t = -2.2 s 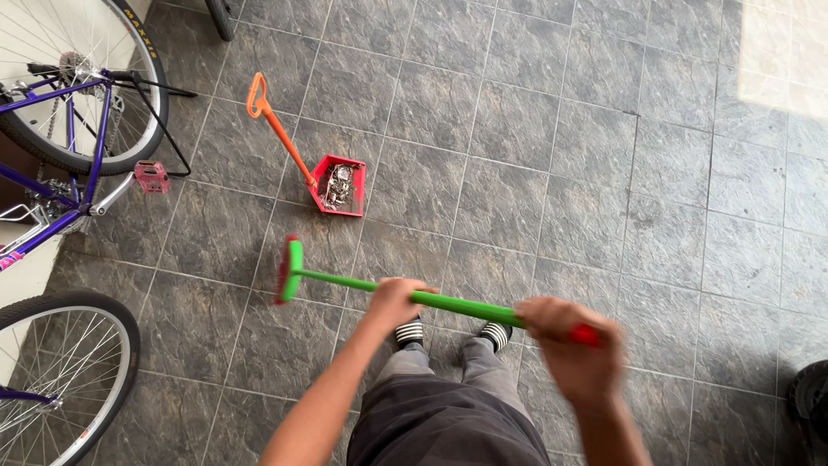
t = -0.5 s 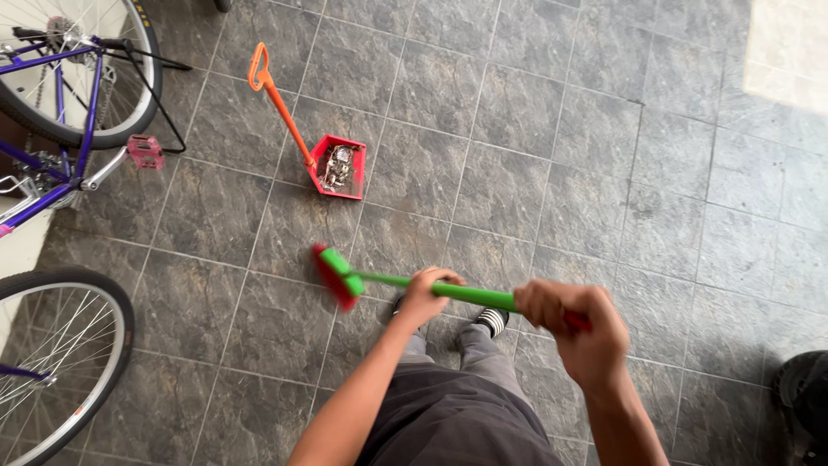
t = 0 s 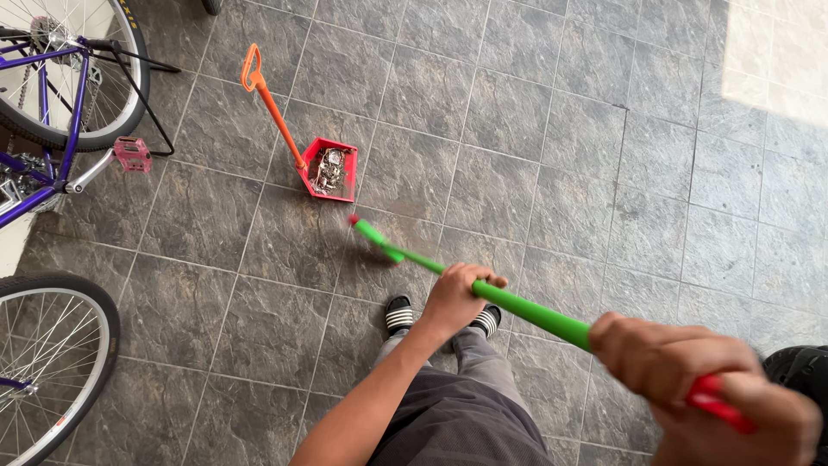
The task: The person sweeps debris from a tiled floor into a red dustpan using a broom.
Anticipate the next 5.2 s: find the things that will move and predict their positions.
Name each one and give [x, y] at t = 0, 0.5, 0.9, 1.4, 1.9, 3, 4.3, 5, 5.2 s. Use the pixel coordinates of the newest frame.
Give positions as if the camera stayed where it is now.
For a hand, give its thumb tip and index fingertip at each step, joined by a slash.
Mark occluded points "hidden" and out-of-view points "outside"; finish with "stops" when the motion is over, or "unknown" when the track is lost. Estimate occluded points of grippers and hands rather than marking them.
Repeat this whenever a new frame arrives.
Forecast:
green broom with red bristles: [476, 286] [382, 338] [451, 306] [562, 348] [537, 379] outside outside outside [415, 434]
left hand: [506, 286]/[495, 294] [397, 334]/[397, 336] [460, 297]/[464, 295] [563, 337]/[560, 338] [533, 375]/[530, 372] outside outside outside [409, 423]/[419, 420]
right hand: [720, 377]/[689, 407] [491, 272]/[482, 304] [561, 363]/[566, 377] outside outside outside outside outside outside

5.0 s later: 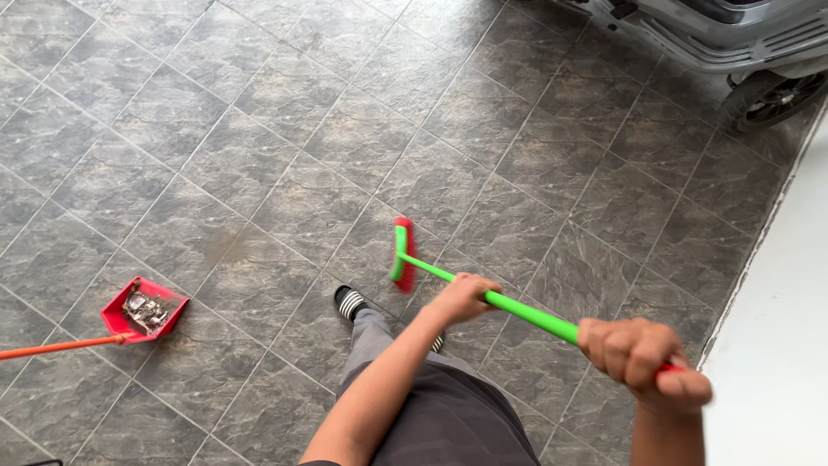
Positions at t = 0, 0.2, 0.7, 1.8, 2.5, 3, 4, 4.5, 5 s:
green broom with red bristles: [489, 296] [437, 280] [377, 252] [543, 216] [422, 162] [450, 86] [544, 57] [427, 116] [542, 15]
left hand: [500, 309]/[499, 299] [450, 288]/[450, 278] [397, 247]/[389, 250] [546, 236]/[546, 225] [431, 178]/[427, 179] [458, 106]/[456, 113] [542, 93]/[540, 88] [422, 139]/[417, 143] [548, 50]/[546, 58]
right hand: [670, 381]/[652, 389] [581, 330]/[574, 344] [485, 272]/[485, 298] [727, 246]/[714, 256] [541, 98]/[544, 123] outside outside [533, 39]/[533, 63] outside

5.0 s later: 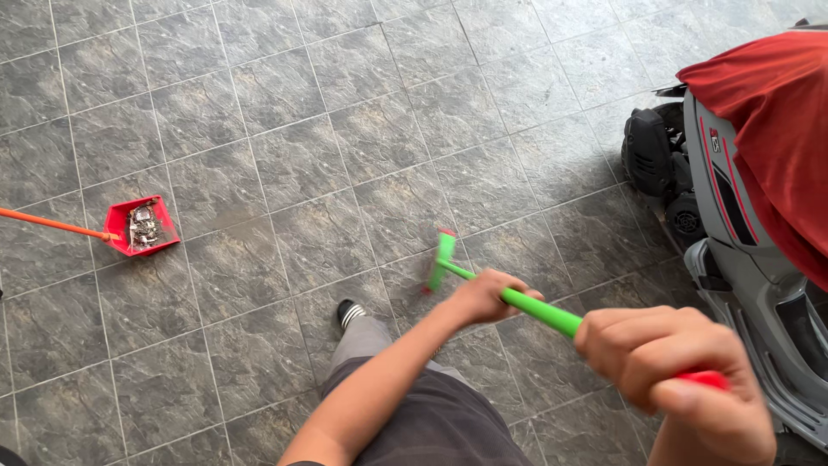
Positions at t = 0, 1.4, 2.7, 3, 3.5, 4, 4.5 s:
green broom with red bristles: [506, 294] [413, 252] [521, 132] [559, 141] [493, 137] [391, 142] [491, 40]
left hand: [533, 301]/[529, 304] [441, 259]/[433, 264] [539, 171]/[527, 178] [572, 170]/[568, 176] [496, 167]/[497, 167] [393, 168]/[392, 167] [504, 82]/[502, 81]
right hand: [679, 409]/[667, 414] [527, 265]/[526, 283] [657, 62]/[654, 106] [592, 131]/[611, 137] [646, 70]/[637, 99] [479, 74]/[482, 100] outside

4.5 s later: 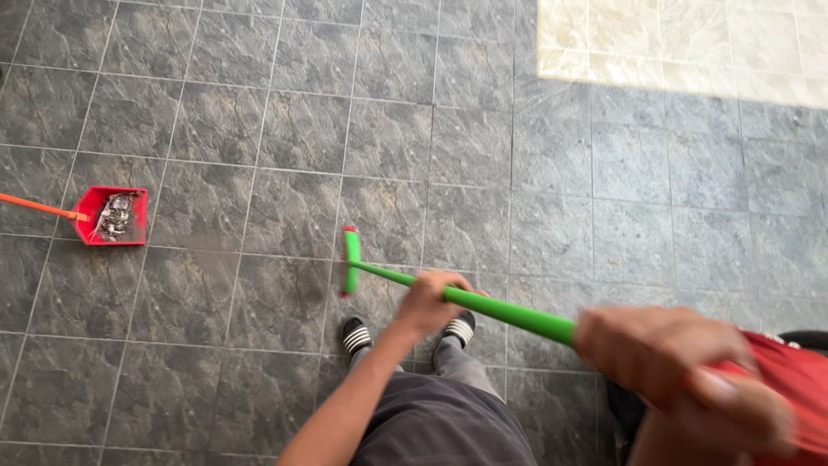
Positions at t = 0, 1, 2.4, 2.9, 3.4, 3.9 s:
green broom with red bristles: [446, 294] [539, 239] [492, 161] [496, 142] [424, 150] [333, 170]
left hand: [472, 296]/[471, 293] [538, 256]/[543, 255] [519, 177]/[517, 185] [506, 156]/[507, 157] [431, 166]/[429, 167] [339, 178]/[337, 180]
right hand: [715, 382]/[689, 406] [716, 285]/[700, 300] [654, 115]/[662, 156] [646, 79]/[641, 112] [542, 89]/[547, 113] [415, 132]/[430, 147]

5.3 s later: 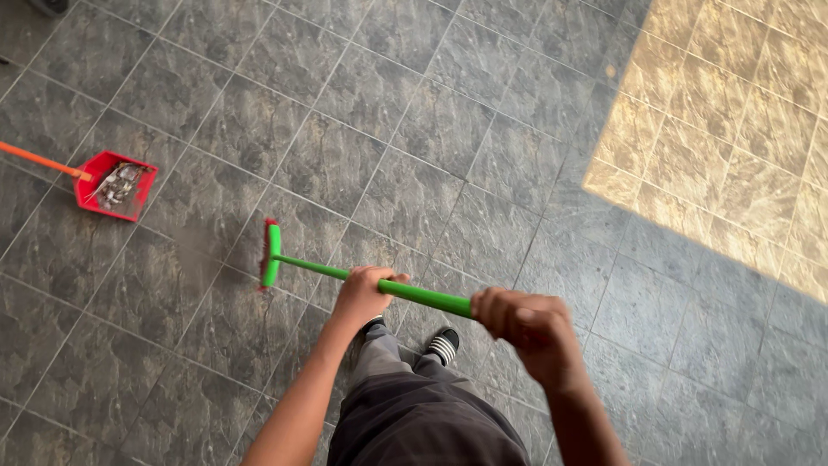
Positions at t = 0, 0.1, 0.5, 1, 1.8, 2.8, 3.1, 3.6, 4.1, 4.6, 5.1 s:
green broom with red bristles: [383, 286] [440, 293] [679, 393] [712, 410] [506, 261] [745, 366] [691, 345] [711, 339] [638, 277] [616, 236] [782, 251]
left hand: [408, 279]/[388, 293] [466, 292]/[438, 305] [672, 405]/[662, 401] [681, 415]/[675, 409] [490, 268]/[481, 264] [726, 390]/[704, 384] [664, 366]/[658, 356] [686, 358]/[666, 345] [617, 297]/[606, 291] [598, 255]/[584, 253] [764, 277]/[723, 269]
right hand: [527, 316]/[529, 344] [642, 347]/[627, 380] outside outside [649, 303]/[628, 322] outside [690, 395]/[703, 407] outside outside outside outside

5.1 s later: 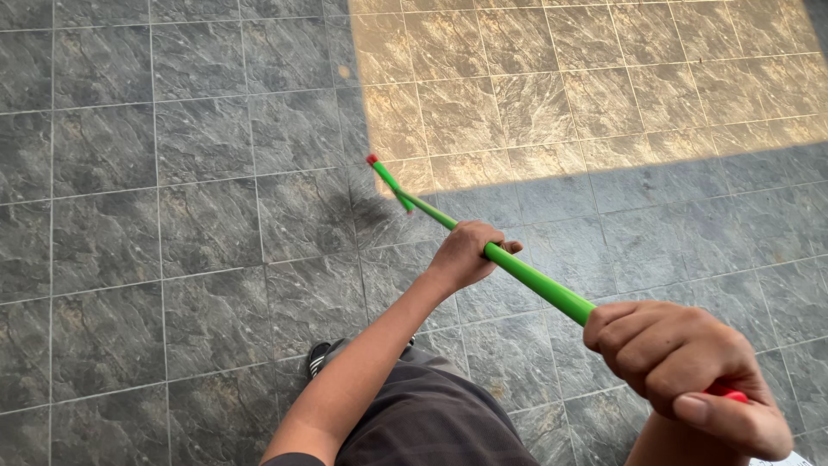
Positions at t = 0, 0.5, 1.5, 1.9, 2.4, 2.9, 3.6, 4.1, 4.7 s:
green broom with red bristles: [490, 251] [514, 255] [313, 298] [214, 307] [314, 260] [235, 319] [89, 422] [197, 261] [305, 192]
left hand: [518, 250]/[488, 257] [522, 259]/[512, 258] [329, 299]/[324, 297] [251, 290]/[246, 300] [366, 241]/[360, 249] [285, 288]/[280, 305] [140, 375]/[128, 388] [253, 222]/[260, 259] [349, 192]/[350, 195]
right hand: [695, 410]/[695, 405] [558, 306]/[570, 316] [406, 245]/[407, 271] [274, 244]/[297, 278] [311, 251]/[351, 253] [283, 287]/[313, 293] [135, 409]/[168, 410] [234, 147]/[283, 158] [317, 163]/[343, 160]

